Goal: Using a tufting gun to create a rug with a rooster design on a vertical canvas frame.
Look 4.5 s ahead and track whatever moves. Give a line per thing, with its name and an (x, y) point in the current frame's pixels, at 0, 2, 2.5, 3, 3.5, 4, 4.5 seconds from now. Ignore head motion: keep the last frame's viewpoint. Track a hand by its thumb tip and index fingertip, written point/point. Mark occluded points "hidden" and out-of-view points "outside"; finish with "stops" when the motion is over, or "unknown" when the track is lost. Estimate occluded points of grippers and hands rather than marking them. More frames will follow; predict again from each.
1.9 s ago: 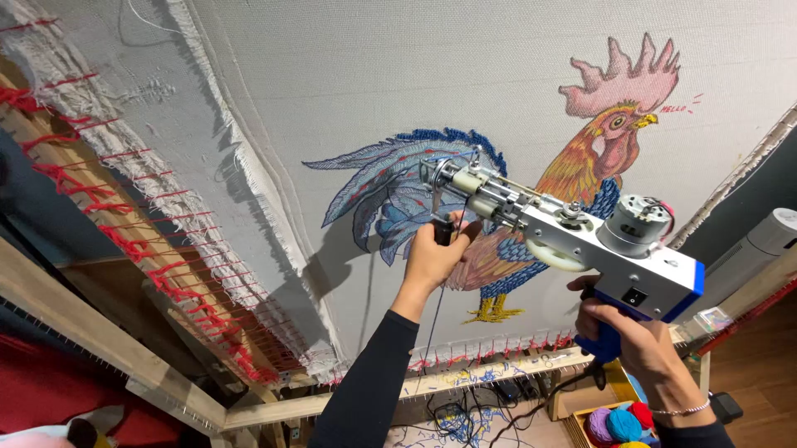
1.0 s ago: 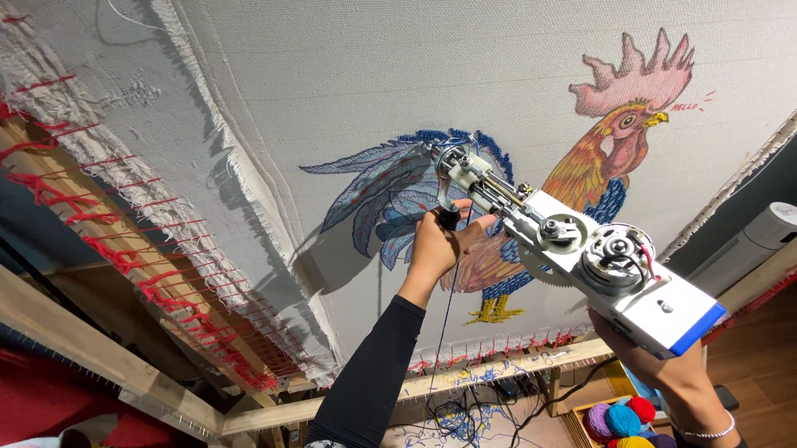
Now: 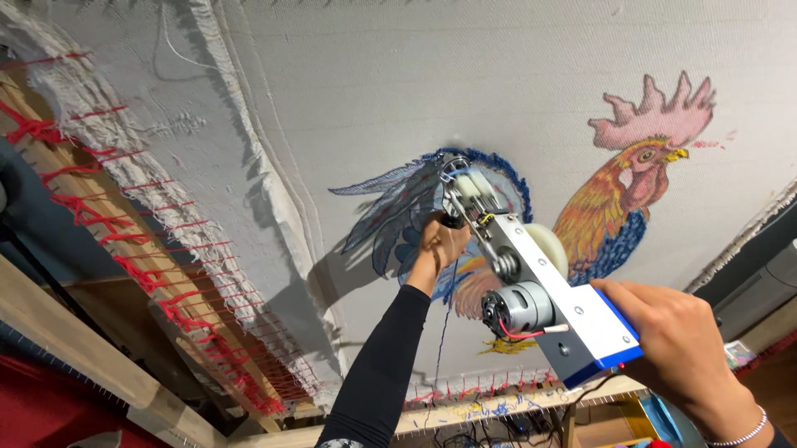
white and blue tufting gun: (529, 280) (624, 261) (663, 248) (638, 253) (625, 253) (618, 248) (577, 250)
left hand: (462, 222)/(467, 227) (518, 244)/(501, 250) (551, 236)/(538, 241) (527, 254)/(523, 259) (517, 245)/(518, 248) (527, 237)/(522, 240) (505, 220)/(503, 224)

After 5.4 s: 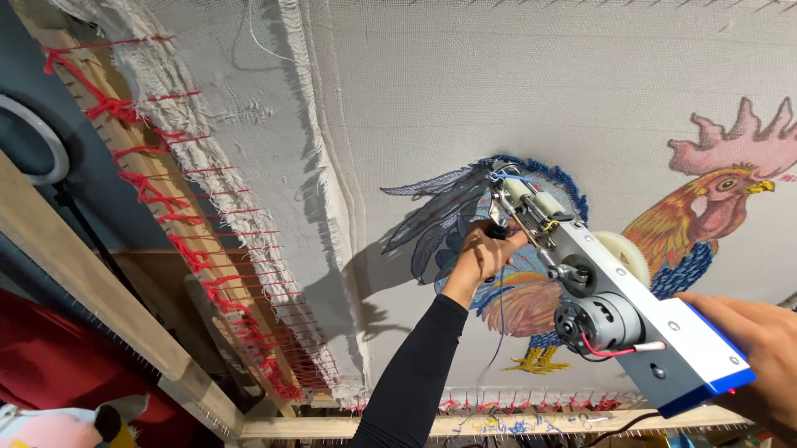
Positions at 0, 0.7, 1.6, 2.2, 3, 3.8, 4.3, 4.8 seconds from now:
white and blue tufting gun: (598, 286) (596, 288) (591, 279) (592, 276) (682, 278) (710, 295) (683, 312) (667, 299)
left hand: (507, 239)/(510, 241) (526, 232)/(517, 248) (515, 235)/(507, 236) (511, 234)/(507, 231) (559, 256)/(543, 261) (494, 187)/(482, 180) (525, 253)/(527, 238) (541, 273)/(538, 268)
right hand: (677, 372)/(676, 300) (668, 374)/(674, 305) (657, 359)/(652, 304) (658, 355)/(656, 301) (751, 382)/(754, 357) (725, 400)/(728, 359) (711, 403)/(712, 361) (691, 397)/(694, 364)

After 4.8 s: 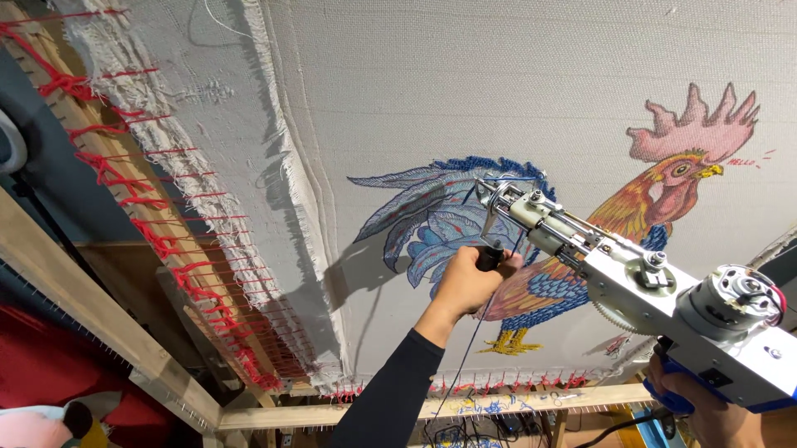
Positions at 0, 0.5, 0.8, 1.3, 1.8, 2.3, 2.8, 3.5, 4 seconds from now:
white and blue tufting gun: (641, 289) (637, 284) (626, 282) (623, 279) (573, 272) (566, 269) (558, 271) (556, 270) (551, 271)
left hand: (518, 265)/(515, 260) (508, 269)/(507, 268) (511, 261)/(500, 265) (528, 253)/(502, 258) (502, 224)/(486, 232) (486, 226)/(486, 218) (490, 219)/(478, 234) (486, 222)/(473, 238) (474, 229)/(467, 231)
right hand: (665, 384)/(668, 352) (661, 386)/(661, 350) (652, 377)/(657, 347) (653, 377)/(658, 346) (625, 349)/(634, 304) (630, 342)/(630, 282) (628, 330)/(632, 277) (631, 337)/(628, 280) (625, 347)/(622, 281)

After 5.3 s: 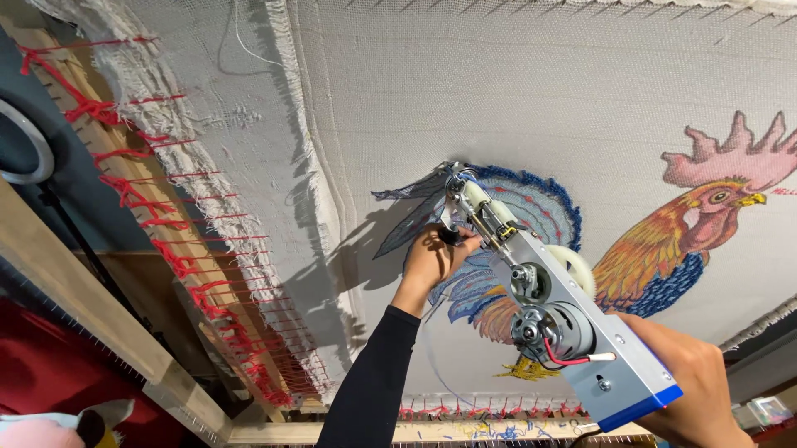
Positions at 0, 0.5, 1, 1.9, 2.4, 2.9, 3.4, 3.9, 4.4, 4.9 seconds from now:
white and blue tufting gun: (548, 292) (597, 299) (693, 321) (676, 317) (660, 316) (648, 316) (644, 301) (639, 293) (652, 297) (657, 301)
left hand: (480, 239)/(472, 240) (507, 263)/(498, 245) (552, 286)/(564, 285) (483, 192)/(477, 188) (535, 282)/(530, 256) (537, 286)/(538, 284) (532, 267)/(534, 271) (535, 266)/(531, 271) (548, 269)/(544, 271) (551, 274)/(549, 269)
right hand: (605, 375)/(612, 322) (678, 379)/(680, 336) unknown

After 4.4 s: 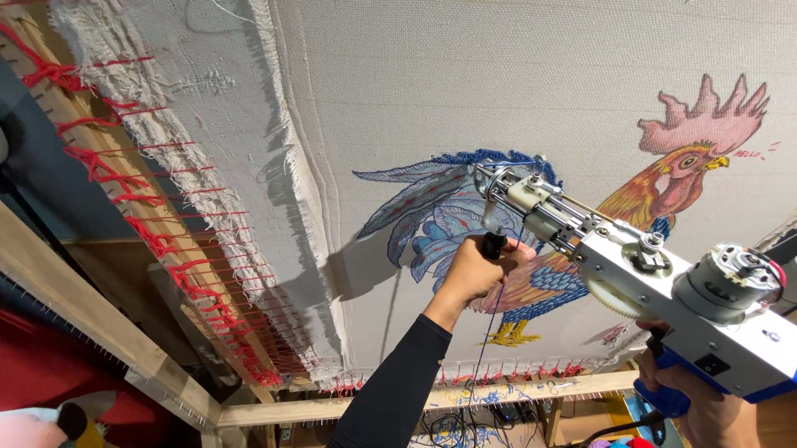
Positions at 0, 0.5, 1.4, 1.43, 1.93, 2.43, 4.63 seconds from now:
white and blue tufting gun: (633, 276) (637, 279) (588, 250) (583, 252) (568, 256) (562, 260) (684, 261)
left hand: (530, 254)/(526, 255) (534, 258)/(532, 253) (512, 222)/(509, 228) (511, 220)/(506, 230) (506, 219)/(498, 229) (495, 213)/(494, 221) (553, 252)/(560, 252)
right hand: (659, 379)/(646, 328) (662, 378)/(646, 326) (622, 341)/(635, 313) (618, 341)/(629, 314) (632, 337)/(629, 290) (628, 340)/(627, 274) (752, 360)/(739, 311)

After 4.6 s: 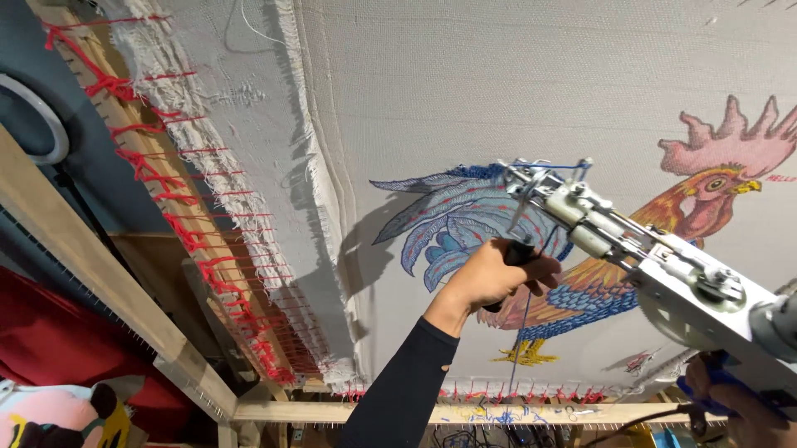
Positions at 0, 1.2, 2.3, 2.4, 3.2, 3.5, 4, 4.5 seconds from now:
white and blue tufting gun: (685, 286) (470, 309) (428, 322) (428, 321) (429, 330) (434, 328) (526, 336) (594, 371)
left hand: (548, 267)/(556, 268) (398, 306)/(394, 314) (362, 328)/(362, 340) (362, 329)/(362, 342) (361, 332)/(359, 341) (365, 333)/(361, 338) (430, 332)/(431, 347) (507, 345)/(495, 331)
right hand: (757, 395)/(748, 343) (543, 216)/(530, 212) (495, 199)/(499, 194) (495, 198)/(497, 192) (477, 212)/(484, 174) (499, 229)/(499, 201) (569, 403)/(558, 386) (635, 436)/(620, 413)

